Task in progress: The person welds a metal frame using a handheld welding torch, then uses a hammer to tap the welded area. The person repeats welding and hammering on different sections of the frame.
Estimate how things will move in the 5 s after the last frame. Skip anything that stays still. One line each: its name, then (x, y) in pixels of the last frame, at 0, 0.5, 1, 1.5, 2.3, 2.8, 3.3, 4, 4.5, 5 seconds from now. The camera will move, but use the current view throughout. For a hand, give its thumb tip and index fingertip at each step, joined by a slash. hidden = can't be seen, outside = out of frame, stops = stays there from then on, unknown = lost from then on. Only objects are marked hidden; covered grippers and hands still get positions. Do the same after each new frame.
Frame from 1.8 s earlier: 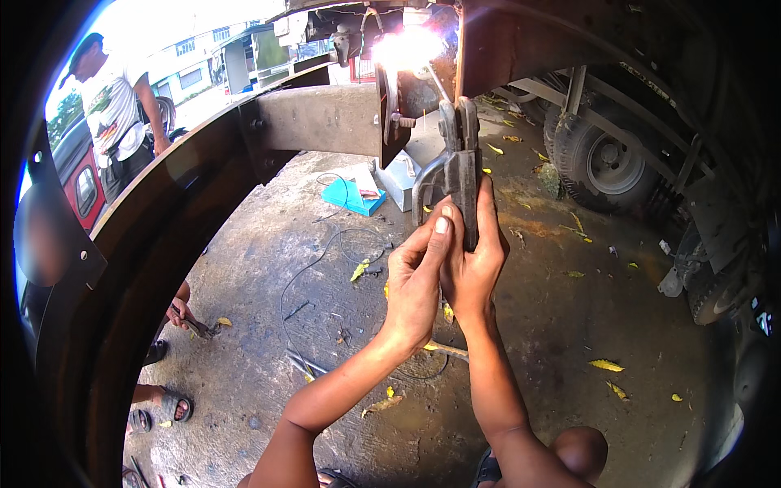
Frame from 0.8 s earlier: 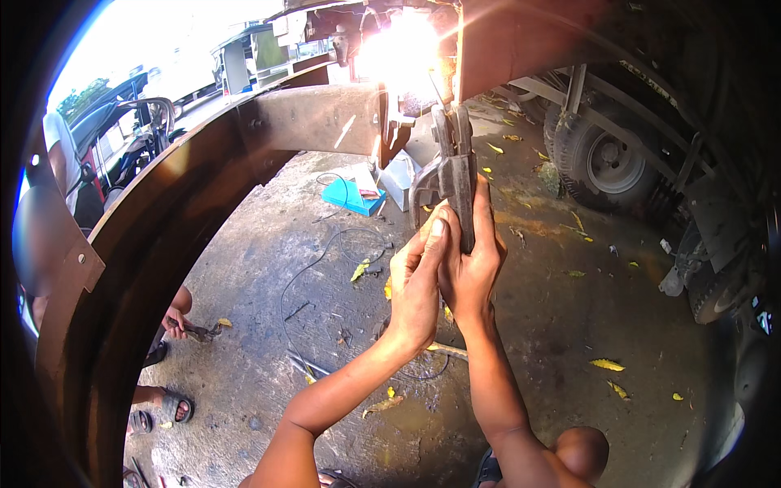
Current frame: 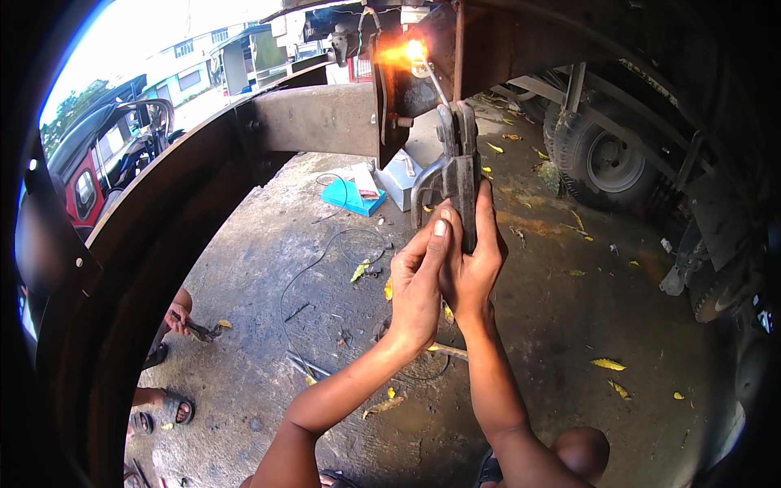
black welding electrode holder with rod: (456, 177) (457, 175) (467, 175) (467, 180) (519, 266) (533, 267) (518, 240) (574, 232) (510, 202) (451, 191)
left hand: (438, 229)/(453, 211) (439, 228)/(455, 210) (443, 233)/(457, 216) (447, 240)/(463, 228) (449, 325)/(449, 309) (435, 296)/(432, 288) (442, 271)/(440, 268) (473, 211)/(474, 210) (444, 194)/(440, 198) (539, 101)/(533, 93)
right hand: (446, 211)/(480, 177) (447, 208)/(480, 173) (449, 213)/(489, 177) (450, 221)/(484, 187) (519, 279)/(517, 285) (536, 255)/(529, 260) (518, 211)/(512, 218) (575, 225)/(564, 226) (519, 203)/(505, 206) (457, 187)/(449, 194)

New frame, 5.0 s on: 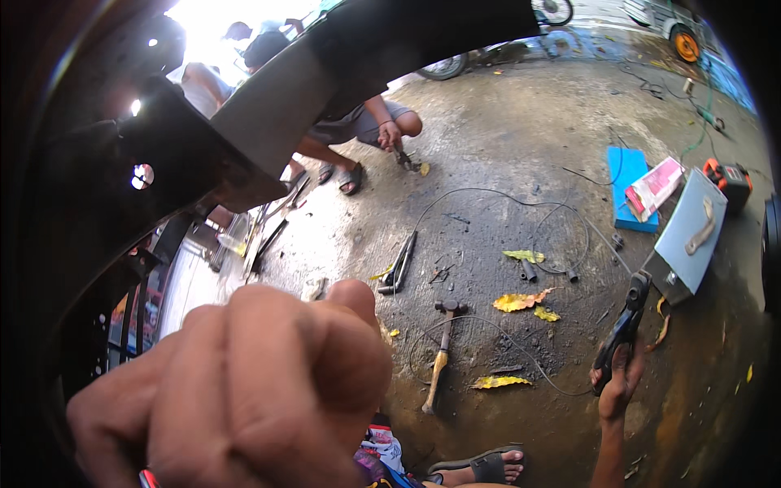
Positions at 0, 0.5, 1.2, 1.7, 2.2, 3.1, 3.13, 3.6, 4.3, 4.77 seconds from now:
black welding electrode holder with rod: (621, 332) (583, 258) (639, 111) (620, 30) outside outside outside outside outside (237, 22)
right hand: (627, 343)/(620, 330) (594, 268)/(584, 256) (624, 144)/(588, 108) (643, 43)/(586, 48) outside outside outside outside outside/(240, 3) outside/(232, 29)

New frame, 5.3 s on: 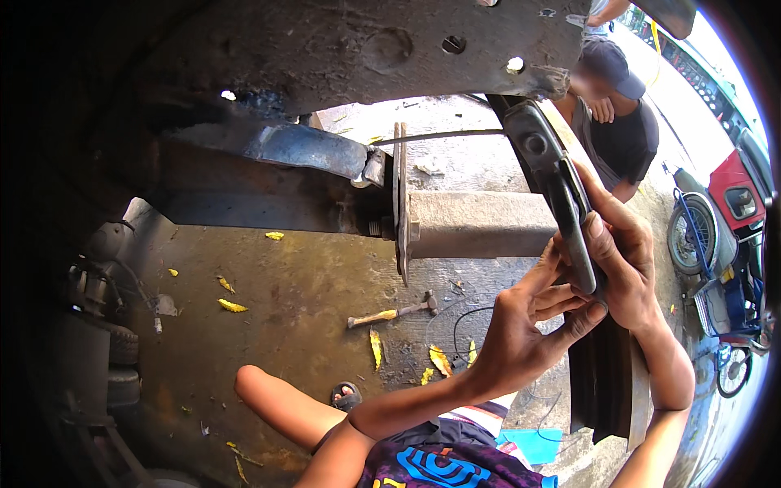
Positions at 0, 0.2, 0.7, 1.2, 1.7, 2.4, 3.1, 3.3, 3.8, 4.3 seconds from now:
black welding electrode holder with rod: (556, 189) (554, 190) (547, 193) (556, 193) (541, 197) (555, 199) (530, 203) (535, 206) (526, 236) (524, 228)
left hand: (596, 313)/(561, 233) (595, 311)/(559, 234) (589, 308)/(557, 236) (590, 318)/(557, 237) (599, 315)/(574, 253) (603, 334)/(555, 236) (597, 328)/(559, 249) (596, 329)/(554, 245) (581, 354)/(552, 264) (580, 344)/(555, 262)
right hand: (589, 217)/(568, 165) (583, 218)/(564, 164) (578, 220)/(560, 163) (585, 228)/(570, 172) (574, 231)/(552, 173) (585, 234)/(562, 173) (569, 238)/(544, 176) (573, 240)/(546, 179) (558, 292)/(550, 202) (555, 281)/(545, 196)

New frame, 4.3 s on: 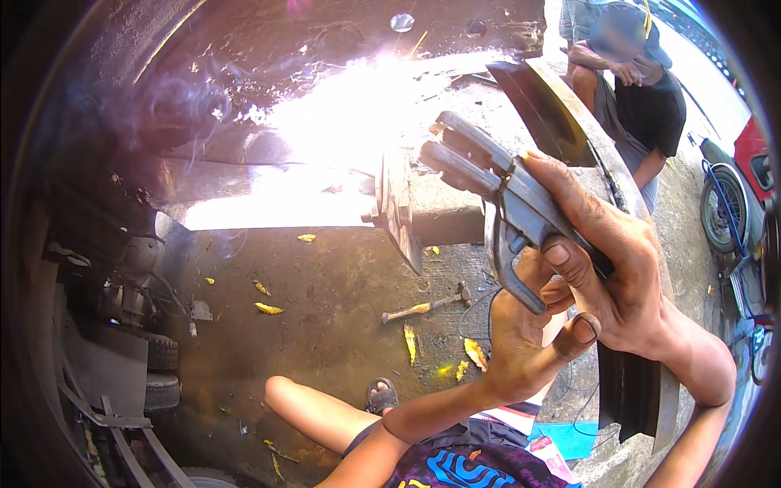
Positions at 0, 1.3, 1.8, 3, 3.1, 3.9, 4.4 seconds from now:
black welding electrode holder with rod: (517, 201) (536, 206) (528, 202) (545, 196) (546, 198) (532, 195) (529, 195)
left hand: (589, 331)/(566, 238) (589, 366)/(560, 247) (585, 355)/(558, 243) (592, 356)/(559, 244) (592, 356)/(559, 243) (593, 355)/(554, 245) (586, 356)/(557, 249)
right hand: (553, 257)/(535, 163) (572, 269)/(557, 173) (568, 260)/(547, 165) (582, 243)/(565, 148) (582, 243)/(565, 147) (531, 317)/(541, 169) (530, 328)/(536, 166)

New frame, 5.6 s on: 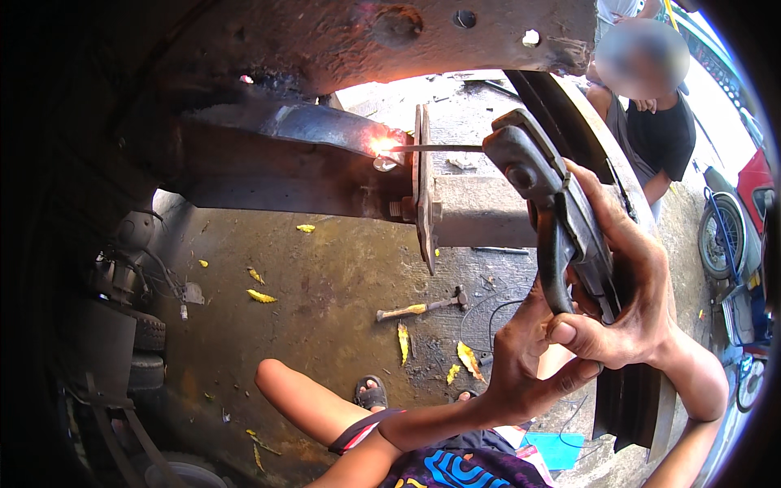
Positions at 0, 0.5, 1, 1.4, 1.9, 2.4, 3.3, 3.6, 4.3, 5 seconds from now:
black welding electrode holder with rod: (563, 210) (556, 211) (570, 217) (569, 208) (563, 209) (570, 182) (552, 182) (553, 183) (562, 173) (545, 176)
left hand: (599, 368)/(563, 256) (597, 361)/(567, 259) (596, 362)/(556, 254) (563, 361)/(558, 259) (564, 358)/(556, 257) (608, 318)/(557, 210) (594, 308)/(556, 219) (595, 310)/(559, 221) (588, 302)/(547, 210) (584, 297)/(557, 217)
right hand: (561, 362)/(567, 172) (553, 354)/(562, 177) (557, 354)/(571, 171) (558, 357)/(582, 168) (556, 357)/(576, 171) (583, 293)/(580, 140) (569, 277)/(562, 161) (565, 279)/(560, 165) (581, 268)/(561, 157) (570, 262)/(549, 160)

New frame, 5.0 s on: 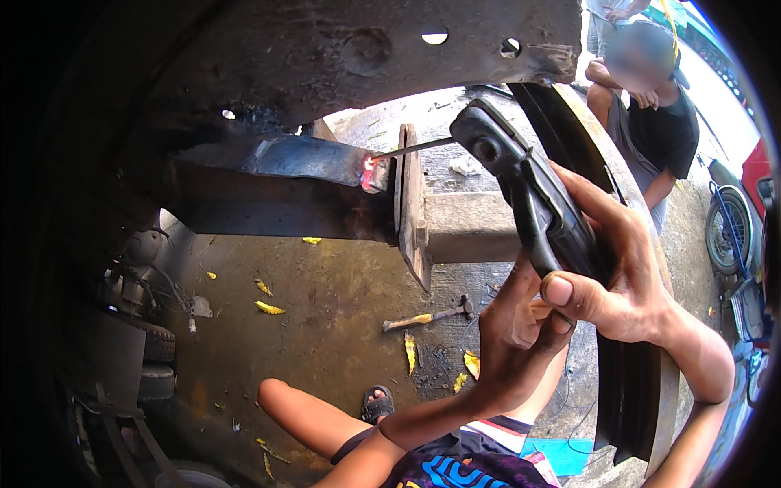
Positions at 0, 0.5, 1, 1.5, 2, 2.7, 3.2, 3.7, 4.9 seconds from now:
left hand: (574, 321)/(551, 234) (566, 320)/(535, 234) (562, 312)/(533, 226) (560, 323)/(534, 236) (557, 322)/(540, 237) (552, 322)/(528, 239) (552, 324)/(530, 247) (555, 327)/(533, 240) (550, 309)/(529, 233)
right hand: (553, 293)/(541, 175) (550, 293)/(537, 177) (549, 288)/(544, 165) (544, 303)/(540, 176) (538, 307)/(540, 182) (536, 301)/(533, 175) (540, 306)/(534, 178) (531, 310)/(531, 187) (532, 291)/(531, 181)

